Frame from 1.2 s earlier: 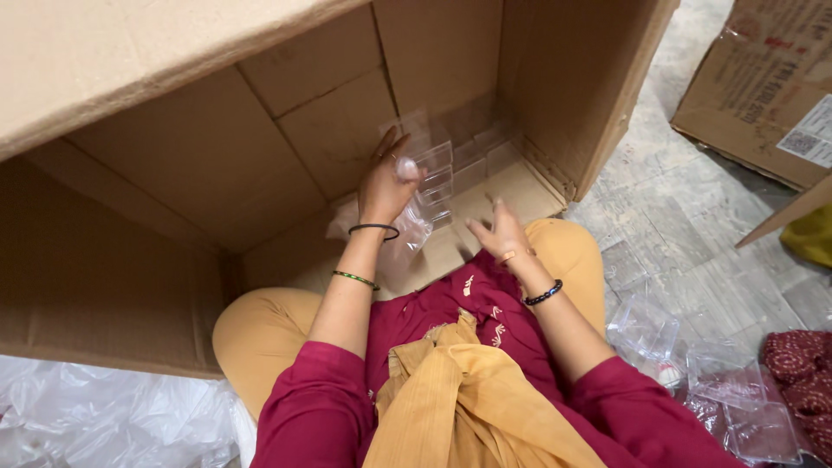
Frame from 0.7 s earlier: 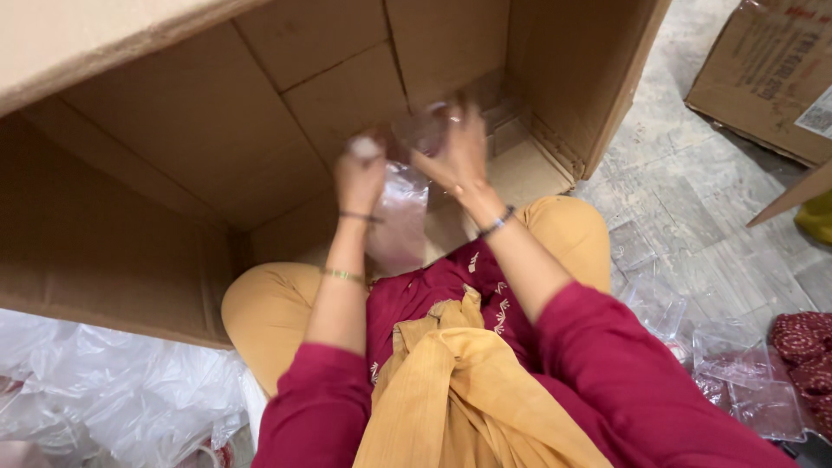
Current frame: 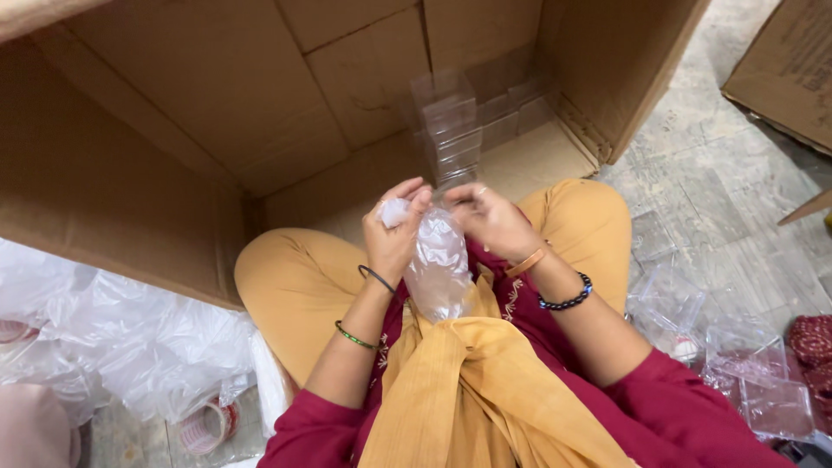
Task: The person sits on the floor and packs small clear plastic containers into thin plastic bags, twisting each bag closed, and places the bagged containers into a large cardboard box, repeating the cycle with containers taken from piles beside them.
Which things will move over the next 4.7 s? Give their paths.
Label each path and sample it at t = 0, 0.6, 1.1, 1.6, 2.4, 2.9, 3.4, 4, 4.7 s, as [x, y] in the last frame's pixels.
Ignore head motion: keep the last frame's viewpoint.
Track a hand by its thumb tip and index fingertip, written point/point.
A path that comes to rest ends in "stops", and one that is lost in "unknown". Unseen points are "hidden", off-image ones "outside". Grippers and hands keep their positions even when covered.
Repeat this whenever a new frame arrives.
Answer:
thin clear plastic bag: [437, 260] [439, 271] [445, 302] [459, 235] [332, 347] [143, 350] stops
thin clear plastic bag: hidden hidden hidden hidden hidden hidden [340, 299] [415, 255] [450, 251]
small clear plastic container: hidden hidden [459, 207] [458, 191] [337, 338] hidden hidden hidden hidden
small clear plastic container: hidden hidden [411, 84] [411, 84] [411, 84] [434, 149] [453, 204] hidden hidden
left hand: [426, 196]/[418, 180] [429, 214]/[426, 217] [410, 259]/[423, 260] [448, 176]/[454, 176] [276, 351]/[292, 334] [152, 377]/[148, 376] [302, 225]/[323, 218] [412, 191]/[409, 186] [420, 202]/[427, 196]
right hand: [464, 205]/[453, 199] [468, 209]/[465, 209] [482, 250]/[477, 248] [461, 157]/[461, 167] [385, 245]/[390, 239] [377, 107]/[408, 38] [444, 231]/[468, 181] [440, 191]/[440, 194] [474, 190]/[475, 188]

